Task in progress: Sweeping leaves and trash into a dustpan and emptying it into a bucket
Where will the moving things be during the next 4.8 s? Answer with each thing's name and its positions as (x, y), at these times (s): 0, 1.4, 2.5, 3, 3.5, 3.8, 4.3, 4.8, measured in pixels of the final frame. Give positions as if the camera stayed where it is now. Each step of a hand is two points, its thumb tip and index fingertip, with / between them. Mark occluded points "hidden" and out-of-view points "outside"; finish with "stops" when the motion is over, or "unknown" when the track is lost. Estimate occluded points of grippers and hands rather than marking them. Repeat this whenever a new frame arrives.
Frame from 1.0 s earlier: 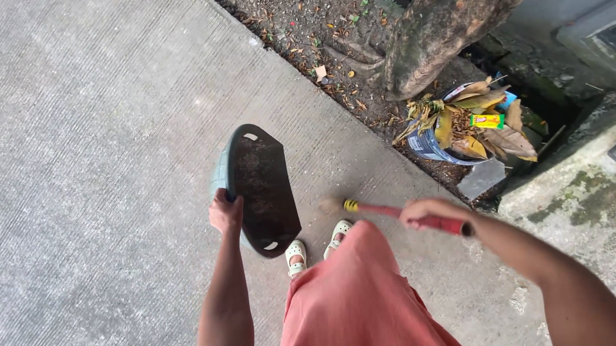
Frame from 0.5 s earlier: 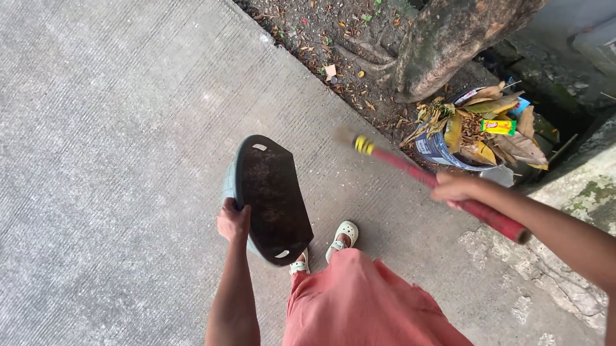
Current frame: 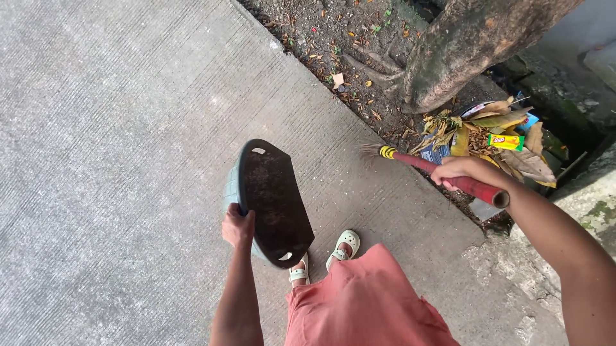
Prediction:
gray-green plastic dustpan: (270, 203) (263, 173) (282, 144) (325, 150) (385, 181) (427, 196) (435, 196) (439, 200)
red-handled stick broom: (428, 170) (378, 176) (410, 75) (442, 209) (551, 321) (576, 331) (572, 332) outside
left hand: (251, 215)/(244, 213) (239, 165)/(234, 164) (276, 136)/(274, 132) (319, 156)/(325, 151) (397, 186)/(403, 189) (431, 195)/(437, 196) (446, 191)/(449, 193) (447, 208)/(446, 199)
right hand: (441, 189)/(443, 192) (384, 192)/(391, 193) (410, 119)/(421, 116) (440, 235)/(442, 233) (541, 343)/outside outside outside outside

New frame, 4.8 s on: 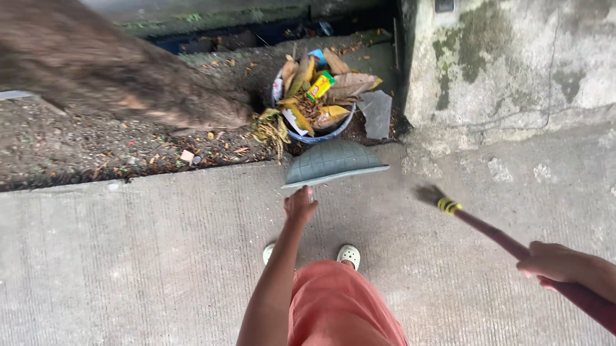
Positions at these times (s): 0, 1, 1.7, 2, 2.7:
red-handled stick broom: (510, 246) (199, 294) (79, 233) (40, 234) outside
left hand: (316, 201)/(310, 194) (131, 300)/(131, 290) outside outside outside
right hand: (576, 243)/(578, 246) (213, 338)/(229, 284) (107, 256)/(116, 252) (70, 246)/(76, 244) outside

